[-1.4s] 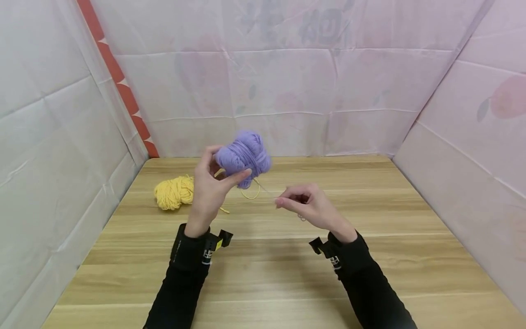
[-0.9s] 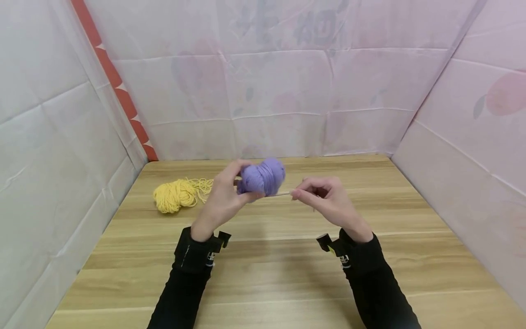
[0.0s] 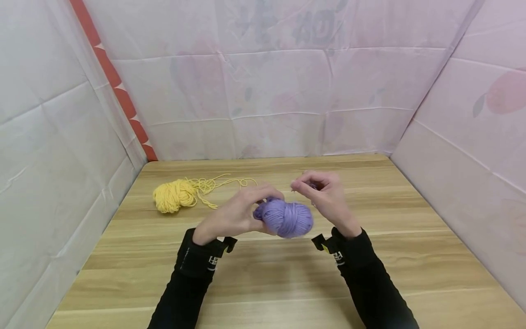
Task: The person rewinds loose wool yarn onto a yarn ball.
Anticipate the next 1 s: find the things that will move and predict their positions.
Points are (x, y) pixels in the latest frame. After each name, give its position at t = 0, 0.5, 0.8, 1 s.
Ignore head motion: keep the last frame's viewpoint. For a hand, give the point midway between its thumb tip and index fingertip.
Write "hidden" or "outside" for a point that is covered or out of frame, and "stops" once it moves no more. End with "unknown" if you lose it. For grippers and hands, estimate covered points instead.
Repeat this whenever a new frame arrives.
purple yarn ball: (284, 218) (273, 192) (252, 166) (238, 157)
left hand: (287, 221) (272, 195) (252, 170) (240, 163)
right hand: (303, 188) (293, 196) (285, 198) (282, 203)

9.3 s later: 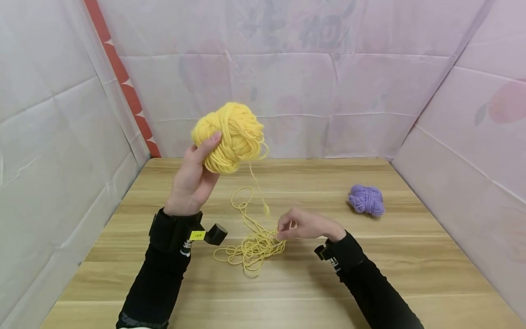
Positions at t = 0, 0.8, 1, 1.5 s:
yellow yarn ball: (229, 137) (258, 169) (264, 177) (258, 187)
left hand: (226, 128) (257, 160) (265, 170) (263, 178)
right hand: (288, 242) (289, 175) (287, 174) (304, 176)

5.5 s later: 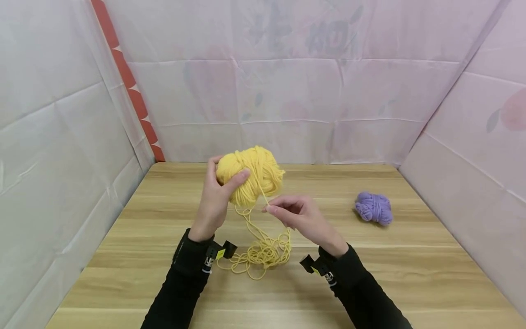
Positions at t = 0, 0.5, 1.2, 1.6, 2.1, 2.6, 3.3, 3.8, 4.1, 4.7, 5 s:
yellow yarn ball: (250, 175) (252, 175) (268, 199) (271, 212) (270, 208) (263, 188) (257, 178) (266, 191) (271, 204) (272, 218) (270, 211)
left hand: (246, 166) (246, 165) (272, 186) (280, 199) (281, 197) (266, 178) (253, 168) (265, 178) (275, 190) (284, 207) (282, 201)
right hand: (276, 213) (272, 214) (293, 205) (298, 197) (299, 194) (287, 206) (274, 213) (289, 214) (297, 214) (305, 198) (301, 193)

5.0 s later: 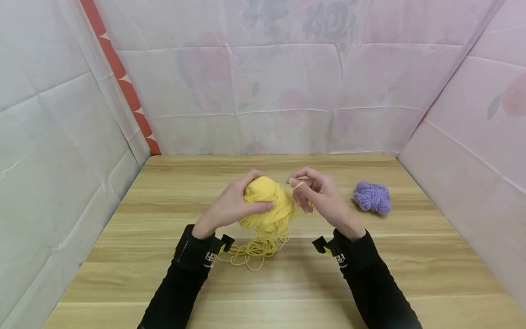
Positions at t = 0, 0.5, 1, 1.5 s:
yellow yarn ball: (268, 206) (257, 179) (240, 166) (185, 149)
left hand: (280, 194) (258, 168) (234, 155) (174, 143)
right hand: (299, 186) (289, 215) (277, 220) (306, 219)

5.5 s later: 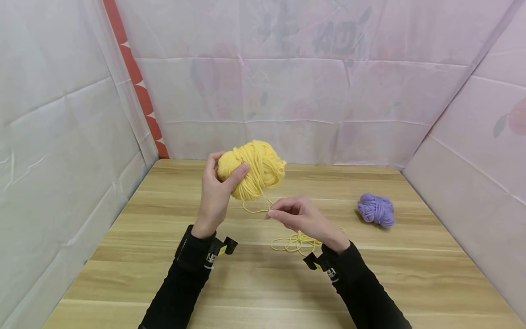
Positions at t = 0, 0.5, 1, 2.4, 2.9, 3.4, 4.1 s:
yellow yarn ball: (251, 169) (257, 174) (277, 210) (254, 174) (263, 183) (275, 211) (266, 202)
left hand: (247, 161) (252, 164) (285, 200) (251, 165) (260, 170) (284, 198) (277, 192)
right hand: (278, 218) (283, 211) (299, 199) (280, 217) (286, 215) (296, 203) (300, 195)

